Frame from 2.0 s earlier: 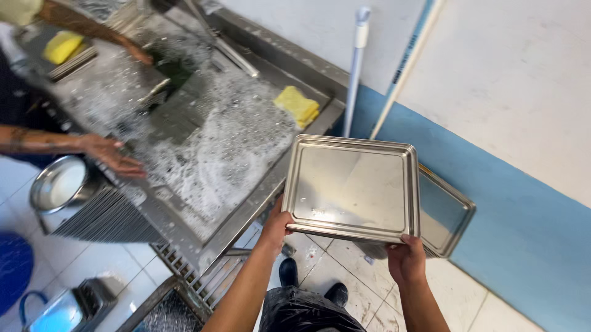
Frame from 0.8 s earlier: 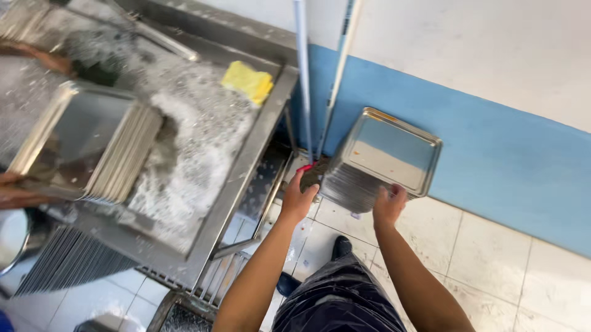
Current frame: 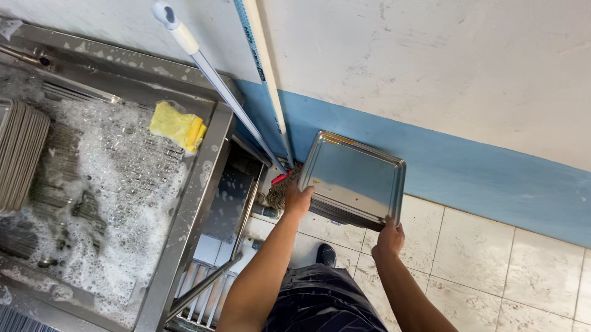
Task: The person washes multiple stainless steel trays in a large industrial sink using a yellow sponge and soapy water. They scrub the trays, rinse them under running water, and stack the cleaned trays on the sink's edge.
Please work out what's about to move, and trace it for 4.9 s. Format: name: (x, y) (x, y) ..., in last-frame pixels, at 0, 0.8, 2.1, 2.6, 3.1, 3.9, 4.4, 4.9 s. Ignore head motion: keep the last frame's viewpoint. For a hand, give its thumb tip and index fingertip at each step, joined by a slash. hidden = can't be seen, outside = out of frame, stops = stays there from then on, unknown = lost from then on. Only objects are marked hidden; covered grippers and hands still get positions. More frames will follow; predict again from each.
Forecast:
stack of steel trays with orange stains: (354, 180) (351, 189) (356, 178) (348, 191) (205, 212) outside stops
left hand: (311, 189)/(304, 179) (307, 197)/(305, 187) (312, 181)/(295, 173) (306, 193)/(297, 185) (158, 284)/(142, 267) (113, 258)/(90, 249) (83, 238)/(69, 219) (77, 183)/(70, 162)
right hand: (386, 219)/(385, 219) (387, 222)/(392, 219) (397, 208)/(399, 208) (394, 222)/(393, 219) (262, 212)/(254, 198) (118, 251)/(105, 219) (123, 220)/(126, 193) (100, 171)/(105, 143)

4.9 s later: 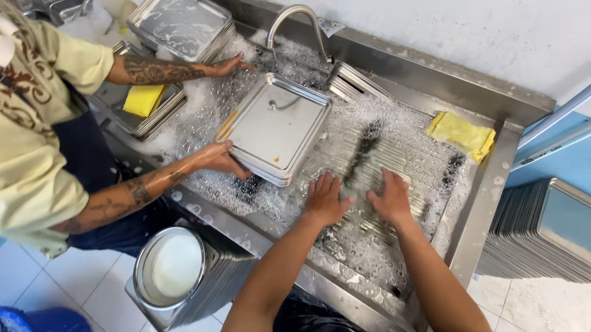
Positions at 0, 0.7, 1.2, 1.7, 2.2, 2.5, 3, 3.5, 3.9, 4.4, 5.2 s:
small stack of steel trays: (358, 85) (355, 98) (353, 99) (350, 103) (356, 87) (367, 150) (391, 218) (397, 222) (395, 221) (392, 220) (389, 220)
left hand: (350, 199)/(336, 175) (342, 150)/(331, 123) (321, 111)/(313, 100) (323, 110)/(326, 106) (332, 115)/(323, 92) (325, 137)/(341, 143) (357, 222)/(354, 208) (360, 229)/(347, 199) (353, 224)/(344, 198) (351, 222)/(343, 197) (346, 191)/(337, 159)
right hand: (369, 193)/(384, 167) (335, 105)/(347, 85) (334, 101)/(344, 87) (327, 108)/(339, 86) (349, 96)/(360, 64) (343, 173)/(347, 165) (380, 278)/(381, 267) (376, 286)/(383, 266) (375, 284)/(386, 272) (374, 282)/(385, 271) (420, 260)/(426, 266)

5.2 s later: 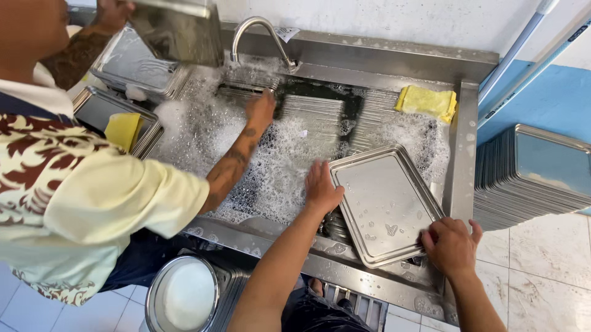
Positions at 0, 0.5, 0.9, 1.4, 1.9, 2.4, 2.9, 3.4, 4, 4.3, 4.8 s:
small stack of steel trays: (388, 205) (378, 224) (378, 232) (363, 240) (369, 242) stops
stack of wet steel trays: (175, 32) (175, 32) (175, 32) (175, 32) (175, 32) (282, 31) (280, 45) (284, 51) (274, 51) (274, 54) (269, 50)
left hand: (340, 188)/(324, 160) (337, 141)/(322, 120) (326, 180)/(325, 168) (314, 194)/(313, 183) (323, 156)/(318, 138) (322, 121)/(313, 102) (319, 127)/(316, 122) (312, 133)/(308, 121) (310, 138)/(307, 128) stops
right hand: (424, 233)/(431, 237) (347, 192)/(365, 166) (336, 203)/(348, 172) (376, 227)/(387, 200) (350, 139)/(355, 109) (326, 107)/(327, 89) (328, 118)/(337, 113) (322, 122)/(335, 113) (317, 133)/(316, 105) (317, 133)/(316, 105) (318, 133)/(323, 105)

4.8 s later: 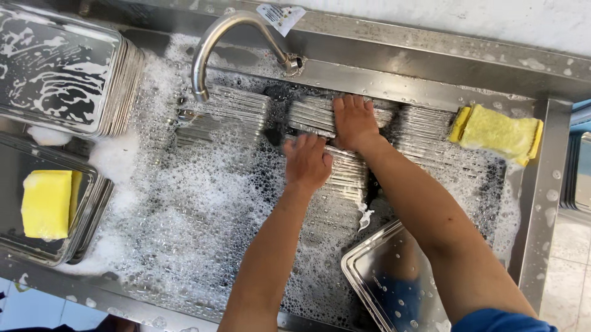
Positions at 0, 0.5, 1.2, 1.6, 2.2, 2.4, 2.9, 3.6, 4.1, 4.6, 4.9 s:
stack of wet steel trays: (340, 116) (340, 112) (371, 169) (401, 234) (423, 287) (457, 331) outside outside (498, 312) outside outside
yellow sponge: (497, 135) (497, 135) (497, 135) (497, 135) (497, 135) (497, 135) (497, 135) (497, 135) (497, 135) (497, 135) (458, 146)
left hand: (326, 153)/(323, 142) (324, 156)/(317, 147) (251, 161)/(299, 121) (234, 174)/(280, 123) (232, 183)/(271, 140) (239, 192)/(281, 151) (397, 238)/(392, 204) (368, 238)/(372, 217) (398, 309)/(378, 281) (439, 294)/(417, 257) (467, 240)/(434, 205)
right hand: (336, 144)/(340, 100) (343, 133)/(353, 77) (406, 204)/(425, 84) (449, 245)/(498, 115) (484, 309)/(573, 205) outside outside outside (524, 264)/(532, 226) (529, 193)/(565, 162) (467, 169)/(474, 136)

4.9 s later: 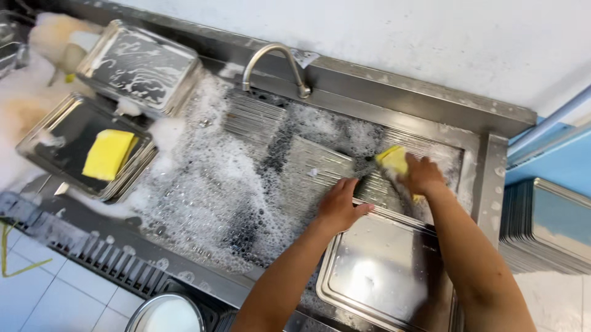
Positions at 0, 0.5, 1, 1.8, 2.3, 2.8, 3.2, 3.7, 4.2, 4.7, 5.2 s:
stack of wet steel trays: (388, 272) (340, 227) stops
yellow sponge: (397, 164) (187, 230) (169, 289) (159, 295) (263, 264) (314, 203) (314, 193) (327, 220) (391, 242) (382, 216) (370, 246)
single steel tray: hidden hidden hidden hidden (336, 247) (345, 226) (341, 223) (345, 218) (346, 214) (350, 226) (346, 216)
left hand: (369, 208)/(353, 181) (192, 216)/(185, 210) (197, 294)/(189, 284) (175, 266)/(180, 259) (292, 229)/(293, 203) (319, 173)/(320, 156) (322, 164)/(325, 158) (327, 165)/(333, 157) (325, 159)/(332, 156) (333, 166)/(334, 163) (332, 162)/(334, 148)
right hand: (397, 178)/(407, 156) (213, 240)/(192, 212) (197, 287)/(181, 281) (192, 290)/(185, 265) (305, 272)/(301, 237) (299, 218)/(305, 195) (311, 217)/(315, 194) (325, 246)/(329, 230) (381, 252)/(386, 244) (357, 231)/(373, 211) (365, 269)/(375, 246)

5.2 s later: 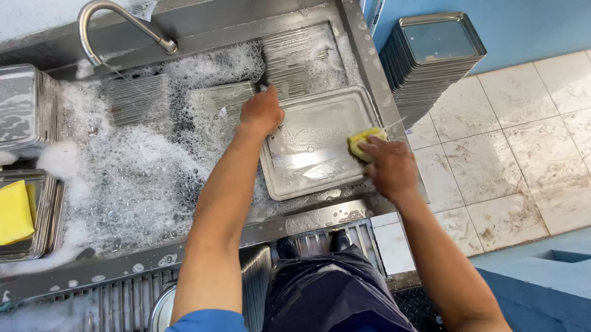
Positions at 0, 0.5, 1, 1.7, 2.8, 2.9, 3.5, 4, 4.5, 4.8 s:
stack of wet steel trays: (325, 148) (325, 148) (325, 148) (325, 148) (342, 146) (342, 148) (343, 147) (339, 143) stops
yellow sponge: (367, 143) (418, 117) (328, 90) (349, 124) (301, 114) (310, 112) (345, 112) (302, 119) (359, 91) (359, 91)
single steel tray: (323, 142) (328, 142) (324, 156) (312, 59) (308, 50) stops
left hand: (278, 107)/(270, 93) (323, 210)/(328, 181) (291, 126)/(274, 122) (295, 100)/(293, 84) (268, 125)/(264, 124) (270, 126)/(266, 126) (281, 129)/(271, 125) (272, 127)/(264, 120) (274, 125)/(269, 117) (273, 122)/(270, 112)
right hand: (369, 167)/(363, 145) (424, 137)/(426, 107) (323, 121)/(314, 105) (349, 143)/(345, 124) (270, 122)/(269, 119) (282, 121)/(277, 115) (338, 111)/(333, 104) (282, 122)/(276, 115) (290, 125)/(299, 109) (312, 114)/(305, 86)

